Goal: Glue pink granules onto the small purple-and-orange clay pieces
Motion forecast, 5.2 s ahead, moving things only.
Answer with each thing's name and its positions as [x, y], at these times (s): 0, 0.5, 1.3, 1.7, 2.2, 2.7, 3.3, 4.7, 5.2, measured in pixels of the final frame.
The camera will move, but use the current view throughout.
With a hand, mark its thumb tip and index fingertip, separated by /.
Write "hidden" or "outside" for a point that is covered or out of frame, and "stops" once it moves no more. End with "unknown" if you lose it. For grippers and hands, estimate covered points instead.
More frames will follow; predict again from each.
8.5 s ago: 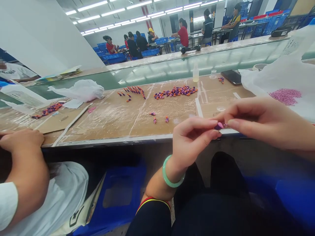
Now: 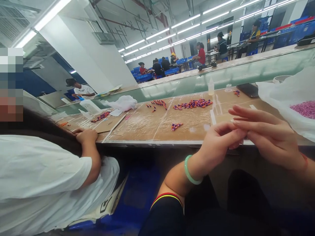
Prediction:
small purple-and-orange clay piece: hidden [226, 132] [240, 133] [239, 142] hidden hidden hidden [211, 136] [207, 132]
left hand: [248, 131]/[241, 136] [241, 130]/[235, 137] [242, 128]/[236, 134] [250, 135]/[240, 142] [240, 136]/[237, 141] [225, 130]/[223, 131] [214, 129]/[210, 130] [213, 142]/[208, 137] [210, 138]/[206, 136]
right hand: [245, 131]/[233, 123] [244, 129]/[241, 134] [245, 128]/[248, 136] [249, 143]/[245, 147] [245, 135]/[242, 140] [246, 131]/[250, 139] [238, 120]/[243, 119] [218, 134]/[223, 142] [214, 132]/[217, 138]

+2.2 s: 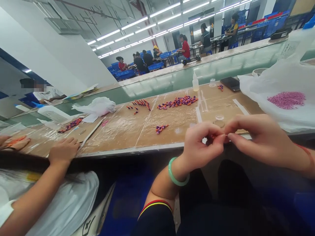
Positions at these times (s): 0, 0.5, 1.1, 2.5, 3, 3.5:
small purple-and-orange clay piece: hidden hidden hidden [194, 142] [189, 138] [195, 139]
left hand: [225, 138]/[222, 143] [209, 133]/[208, 132] [199, 131]/[196, 131] [195, 151]/[190, 144] [193, 145]/[189, 142] [198, 145]/[196, 143]
right hand: [230, 135]/[227, 141] [230, 131]/[234, 140] [223, 117]/[227, 115] [201, 140]/[207, 148] [197, 137]/[201, 144] [203, 140]/[206, 146]

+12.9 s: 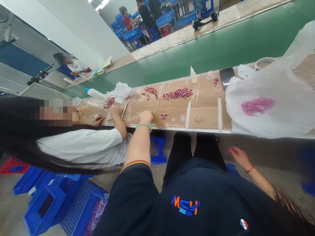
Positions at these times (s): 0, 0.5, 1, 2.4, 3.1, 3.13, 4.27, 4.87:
small purple-and-orange clay piece: hidden hidden hidden [198, 121] [207, 115] [207, 115] [205, 117] [202, 115]
left hand: [155, 114]/[151, 112] [163, 99]/[161, 97] [164, 96]/[162, 96] [198, 122]/[200, 122] [210, 110]/[209, 117] [211, 111]/[209, 117] [208, 109]/[206, 117] [206, 111]/[204, 116]

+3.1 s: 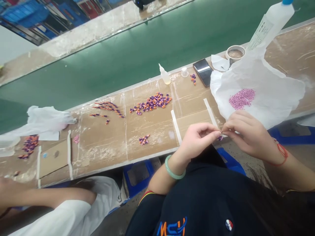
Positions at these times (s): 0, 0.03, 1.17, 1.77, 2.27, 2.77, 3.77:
small purple-and-orange clay piece: [220, 138] [220, 137] [218, 141] [213, 138] [194, 137] [179, 137] [175, 147]
left hand: [228, 134]/[221, 137] [228, 133]/[221, 137] [225, 134]/[217, 138] [220, 134]/[212, 136] [196, 138]/[195, 139] [180, 137]/[181, 139] [175, 148]/[174, 146]
right hand: [225, 129]/[227, 135] [225, 129]/[227, 135] [223, 133]/[224, 138] [213, 132]/[220, 139] unknown

